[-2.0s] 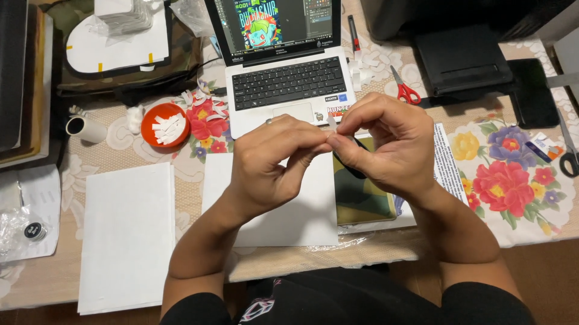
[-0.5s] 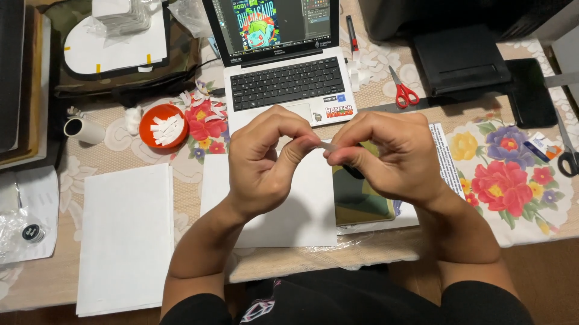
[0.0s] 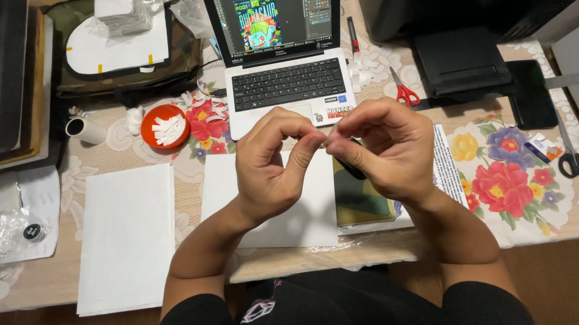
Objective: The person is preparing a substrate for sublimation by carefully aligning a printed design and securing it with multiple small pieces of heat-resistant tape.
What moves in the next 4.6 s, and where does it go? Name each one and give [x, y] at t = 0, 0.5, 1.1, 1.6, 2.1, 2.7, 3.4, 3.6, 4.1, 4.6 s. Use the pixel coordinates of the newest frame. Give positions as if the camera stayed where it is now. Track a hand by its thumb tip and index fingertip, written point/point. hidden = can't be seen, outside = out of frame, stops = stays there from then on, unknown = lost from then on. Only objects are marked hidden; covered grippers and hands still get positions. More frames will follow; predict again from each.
small white tape strip: [326, 142] [328, 130] [331, 136] [332, 140] [344, 133] [343, 137] [326, 137] [325, 137] [327, 134] [324, 125]
left hand: [316, 135]/[316, 139] [312, 129]/[314, 119] [323, 136]/[325, 125] [324, 136]/[329, 126] [328, 138]/[331, 130] [321, 141]/[331, 138] [320, 132]/[325, 125] [319, 132]/[326, 126] [323, 136]/[323, 129] [321, 130]/[320, 127]
right hand: [330, 147]/[345, 127] [335, 144]/[347, 124] [337, 146]/[356, 129] [345, 133]/[369, 127] [349, 131]/[359, 128] [349, 129]/[360, 129] [336, 134]/[346, 123] [334, 133]/[345, 123] [332, 130]/[338, 123] [339, 128]/[333, 124]

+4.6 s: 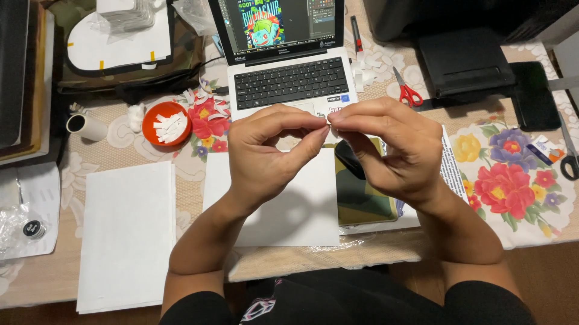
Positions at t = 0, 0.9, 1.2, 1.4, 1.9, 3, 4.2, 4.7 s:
small white tape strip: [328, 124] [336, 125] [336, 125] [335, 123] [337, 121] [345, 121] [356, 127] [361, 142]
left hand: [326, 128]/[324, 125] [332, 136]/[331, 124] [333, 137]/[333, 125] [332, 135]/[331, 122] [334, 134]/[328, 121] [334, 130]/[333, 116] [339, 143]/[309, 122] [352, 153]/[349, 138]
right hand: [344, 127]/[338, 122] [347, 123]/[349, 123] [343, 123]/[348, 121] [343, 125]/[348, 123] [340, 125]/[349, 118] [362, 127]/[382, 69] [347, 146]/[343, 124] [370, 103]/[369, 138]

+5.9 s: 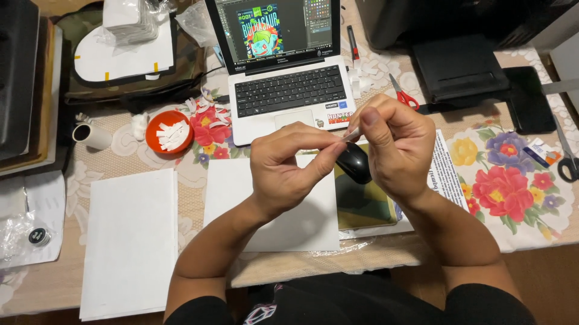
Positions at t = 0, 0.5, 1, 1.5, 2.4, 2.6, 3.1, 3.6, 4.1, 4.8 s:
white paper sheets taped together: [272, 204] [272, 204] [272, 204] [272, 204] [272, 204] [272, 204] [269, 203] [246, 122] [251, 94] [276, 66]
left hand: [339, 147]/[342, 138] [152, 112]/[152, 116] [178, 111]/[169, 111] [195, 118]/[199, 128] [217, 184]/[201, 173] [236, 229]/[220, 219] [251, 235]/[229, 250] [233, 230]/[230, 228] [286, 181]/[311, 168] [291, 131]/[288, 111]
right hand: [366, 110]/[359, 134] [398, 98]/[395, 105] [371, 105]/[374, 112] [341, 125]/[347, 125] [312, 188]/[308, 148] [306, 192]/[301, 152] [283, 189]/[294, 159] [325, 126]/[343, 116] [329, 129]/[350, 104] [329, 143]/[356, 148]

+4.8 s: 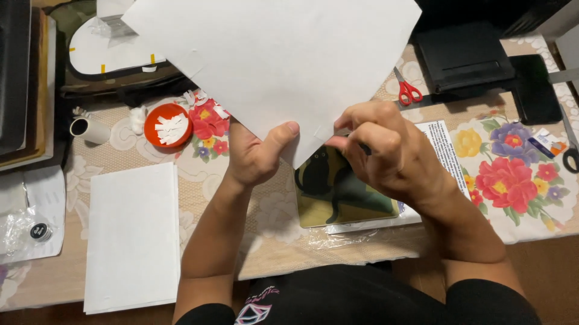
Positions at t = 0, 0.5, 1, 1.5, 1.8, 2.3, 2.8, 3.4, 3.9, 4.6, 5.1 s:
white paper sheets taped together: [276, 54] [280, 52] [287, 51] [294, 50] [282, 49] [287, 51] [269, 53] [356, 72] [286, 50] [239, 185] [243, 202]
translucent tape strip: [320, 133] [319, 136] [321, 135] [321, 138] [321, 137] [319, 143] [320, 148] [330, 148] [339, 148] [456, 69] [422, 44]
left hand: [292, 123]/[289, 102] [306, 118]/[309, 113] [304, 118]/[306, 116] [310, 126]/[312, 125] [303, 124]/[299, 105] [298, 120]/[293, 112] [268, 114]/[269, 112] [290, 119]/[289, 95] [243, 113]/[245, 70] [225, 236]/[211, 204] [209, 255]/[194, 276]
right hand: [331, 135]/[359, 139] [339, 149]/[334, 156] [331, 145]/[335, 142] [329, 140]/[337, 143] [326, 133]/[328, 124] [325, 141]/[334, 138] [314, 155]/[328, 145] [329, 155]/[341, 157] [334, 152]/[349, 149] [453, 66]/[498, 71] [419, 41]/[452, 43]

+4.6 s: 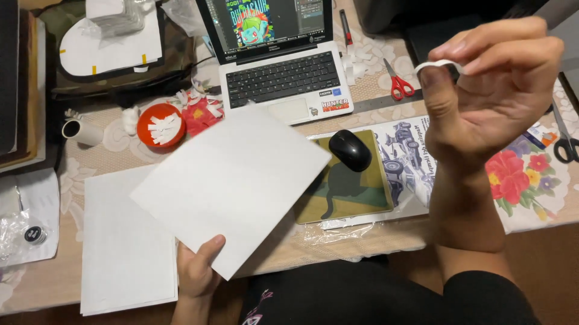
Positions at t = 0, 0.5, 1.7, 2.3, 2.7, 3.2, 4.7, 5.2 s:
white paper sheets taped together: [233, 185] [238, 202] [248, 191] stops
translucent tape strip: [438, 64] [407, 40] [371, 54] [387, 38] [388, 38] [389, 39] [388, 52] [388, 49]
white tape backing strip: hidden hidden [355, 70] hidden hidden hidden [351, 57] [351, 55]
left hand: [219, 237]/[205, 205] [204, 256]/[189, 277] [345, 95]/[336, 85] [358, 85]/[354, 86] [364, 77]/[359, 80] [364, 73]/[358, 76] [345, 65]/[353, 61] [337, 68]/[342, 64]
right hand: [434, 61]/[478, 65] [404, 37]/[437, 39] [364, 66]/[372, 35] [382, 48]/[397, 23] [383, 47]/[399, 23] [383, 48]/[399, 23] [362, 57]/[410, 22] [369, 63]/[416, 28]

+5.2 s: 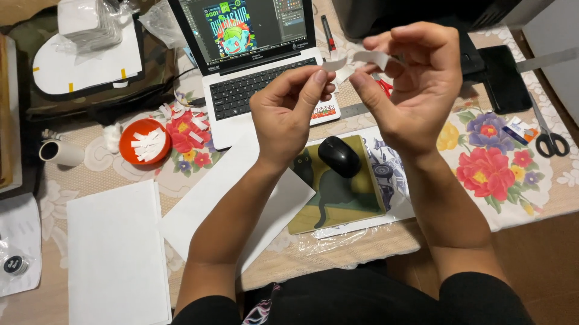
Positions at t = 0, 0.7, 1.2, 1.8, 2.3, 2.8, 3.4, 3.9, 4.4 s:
translucent tape strip: [371, 58] [367, 89] [369, 92] [368, 93] [368, 95] [374, 102] [369, 89] [380, 111] [368, 115]
white tape backing strip: [334, 63] [343, 88] [347, 89] [349, 90] [355, 84] [358, 100] [364, 91] [377, 110] [365, 115]
left hand: [321, 78]/[326, 73] [337, 103]/[340, 97] [340, 106]/[343, 101] [341, 108]/[344, 103] [348, 116]/[350, 107] [347, 116]/[348, 116] [343, 112]/[347, 115] [360, 131]/[362, 130] [353, 129]/[353, 127]
right hand: [353, 73]/[397, 36] [349, 93]/[386, 69] [352, 94]/[387, 71] [351, 98]/[383, 75] [350, 97]/[390, 70] [350, 110]/[401, 61] [345, 117]/[356, 59] [395, 99]/[365, 117] [394, 89]/[371, 107]

